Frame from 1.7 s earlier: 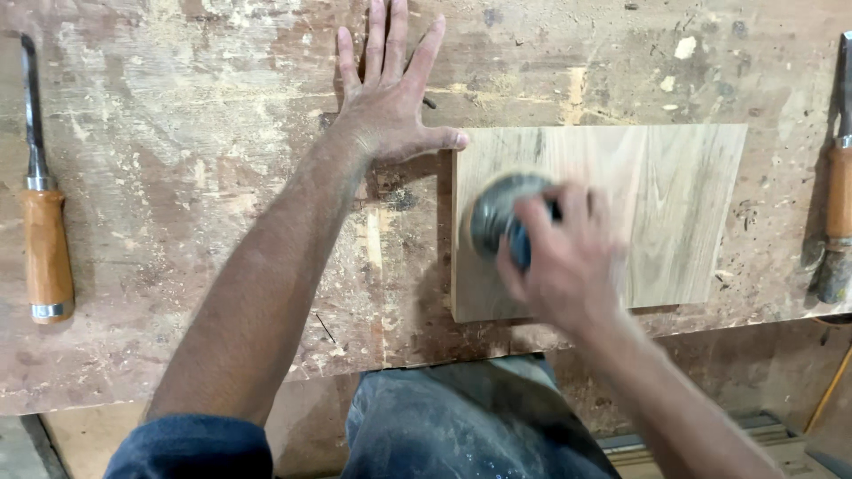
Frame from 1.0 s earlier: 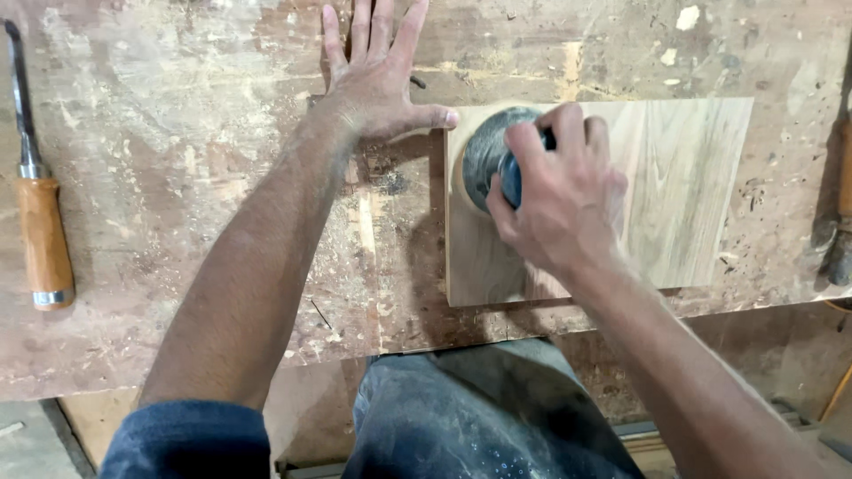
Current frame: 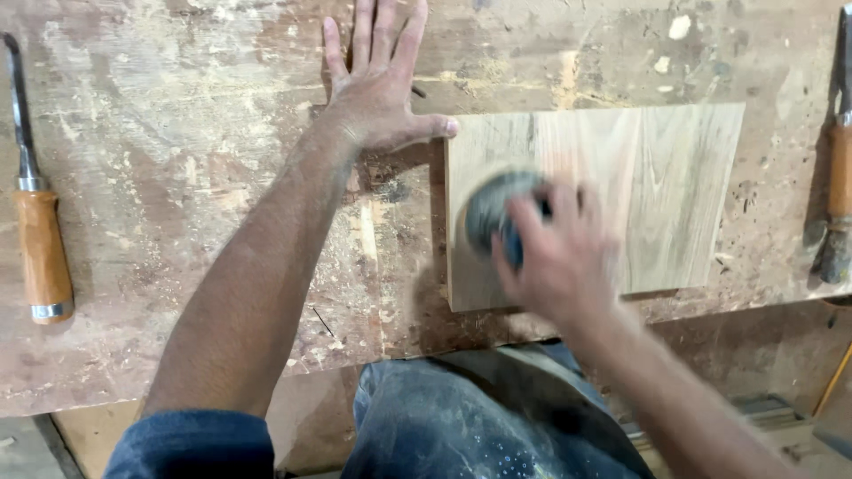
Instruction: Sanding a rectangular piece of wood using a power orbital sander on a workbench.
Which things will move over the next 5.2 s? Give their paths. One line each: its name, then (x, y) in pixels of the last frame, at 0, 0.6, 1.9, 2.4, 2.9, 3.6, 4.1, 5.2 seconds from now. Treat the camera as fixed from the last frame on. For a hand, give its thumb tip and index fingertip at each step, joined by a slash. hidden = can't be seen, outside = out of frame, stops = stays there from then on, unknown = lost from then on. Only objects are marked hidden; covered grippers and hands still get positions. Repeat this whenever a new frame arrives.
blue and grey orbital sander: (513, 221) (511, 219) (490, 135) (496, 149) (512, 233) (526, 208) (536, 272) (546, 216)
left hand: (461, 130)/(421, 0) (471, 124)/outside (451, 315)/(474, 293) (455, 323)/(475, 305) (457, 323)/(477, 305) (454, 319)/(476, 308) (457, 322)/(476, 311) (440, 316)/(463, 311)
right hand: (495, 233)/(513, 211) (482, 235)/(491, 207) (469, 161)/(490, 118) (475, 175)/(498, 132) (491, 249)/(510, 220) (500, 226)/(522, 198) (510, 280)/(532, 265) (523, 228)/(546, 202)

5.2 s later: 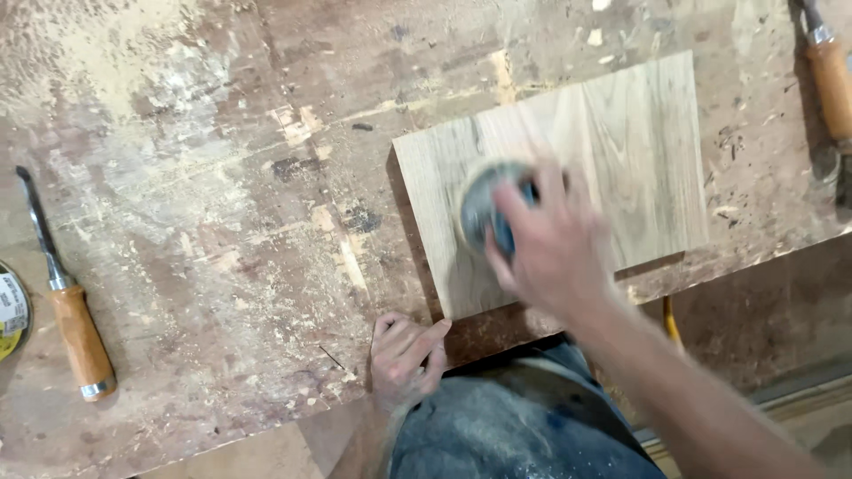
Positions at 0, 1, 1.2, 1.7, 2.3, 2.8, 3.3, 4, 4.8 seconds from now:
blue and grey orbital sander: (503, 213) (518, 223) (501, 133) (524, 173) (541, 215) (562, 254) (543, 138) (553, 151) (571, 231)
left hand: (431, 332)/(450, 323) (431, 326)/(452, 319) (430, 327)/(449, 321) (431, 323)/(450, 316) (433, 323)/(451, 316) (449, 270)/(417, 224) (444, 272)/(427, 227) stops
right hand: (485, 229)/(499, 199) (502, 238)/(516, 217) (480, 156)/(499, 115) (511, 188)/(524, 157) (526, 227)/(543, 196) (543, 263)/(563, 241) (518, 154)/(546, 112) (531, 166)/(554, 134) (560, 241)/(574, 218)

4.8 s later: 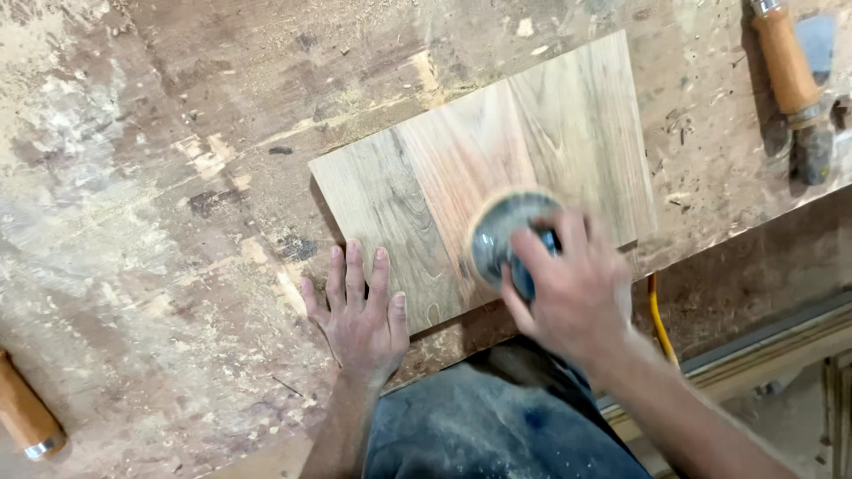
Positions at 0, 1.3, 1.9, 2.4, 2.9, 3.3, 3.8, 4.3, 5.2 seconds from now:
blue and grey orbital sander: (519, 245) (542, 134) (543, 92) (578, 171) (620, 219) (602, 57) (626, 170) (650, 170) (625, 192)
left hand: (399, 289)/(382, 245) (396, 293)/(381, 249) (398, 295)/(378, 253) (413, 190)/(364, 141) (409, 185)/(357, 135) stops
right hand: (509, 255)/(521, 231) (520, 153)/(545, 116) (526, 113)/(550, 70) (565, 187)/(578, 160) (604, 232)/(620, 211) (590, 72)/(624, 30) (614, 184)/(637, 161) (641, 182)/(667, 156) (617, 210)/(638, 184)

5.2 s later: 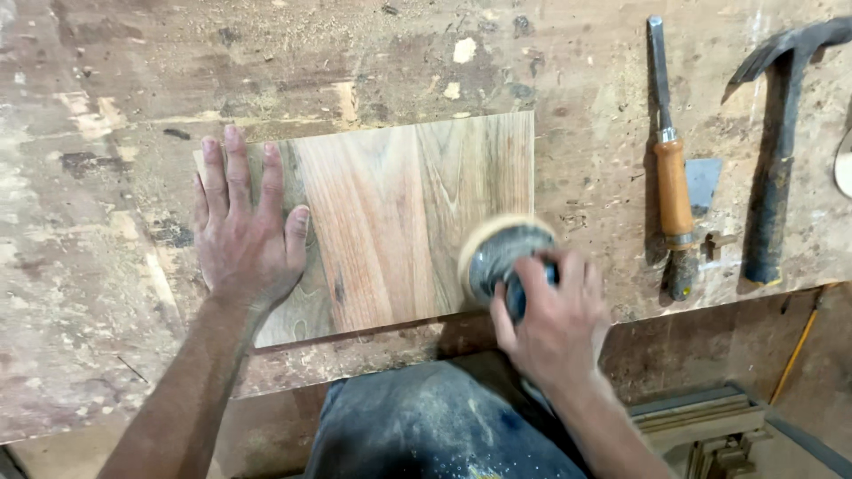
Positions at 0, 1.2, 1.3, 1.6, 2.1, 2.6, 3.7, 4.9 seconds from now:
blue and grey orbital sander: (513, 269) (488, 216) (478, 265) (456, 223) (429, 302) (402, 176) (364, 267) (344, 254)
left hand: (305, 205)/(271, 144) (306, 204)/(275, 142) (306, 204)/(274, 143) (305, 202)/(275, 140) (233, 204)/(196, 149) (210, 186)/(213, 146) (204, 180)/(213, 135) (197, 177)/(210, 130)
right hand: (502, 283)/(524, 265) (474, 234)/(491, 210) (466, 278)/(480, 260) (438, 234)/(456, 210) (411, 310)/(430, 297) (386, 190)/(411, 158) (349, 282)/(367, 262) (332, 264)/(347, 243)

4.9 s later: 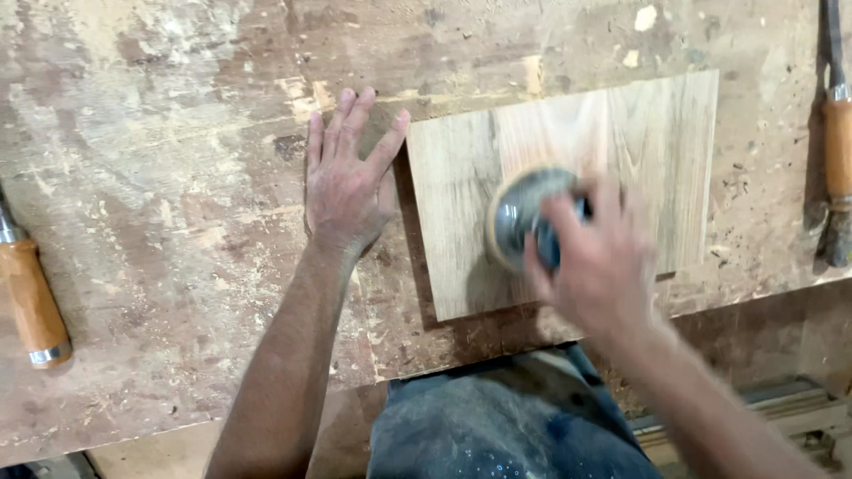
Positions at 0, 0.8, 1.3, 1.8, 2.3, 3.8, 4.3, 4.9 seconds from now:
blue and grey orbital sander: (541, 222) (499, 282) (486, 215) (474, 230) (480, 304) (475, 189) (484, 226) (481, 242)
right hand: (525, 233)/(546, 210) (482, 289)/(500, 272) (472, 229)/(493, 204) (464, 243)/(482, 222) (469, 328)/(482, 308) (462, 203)/(481, 176) (467, 236)/(485, 211) (460, 253)/(479, 232)

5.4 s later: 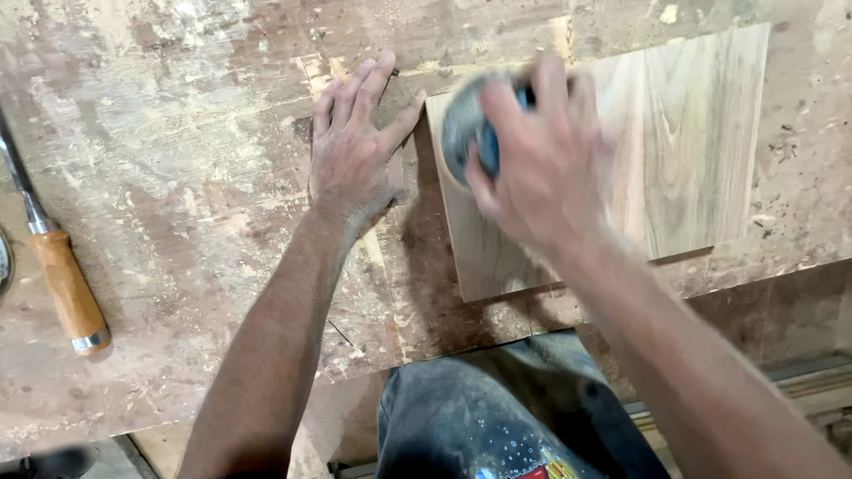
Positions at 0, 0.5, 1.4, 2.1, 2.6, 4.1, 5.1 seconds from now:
blue and grey orbital sander: (489, 130) (506, 155) (525, 105) (507, 121) (513, 262) (509, 220) (502, 139)
right hand: (477, 146)/(499, 105) (482, 171)/(503, 137) (495, 123)/(528, 84) (477, 132)/(504, 89) (494, 275)/(510, 258) (489, 233)/(510, 215) (482, 150)/(501, 119)

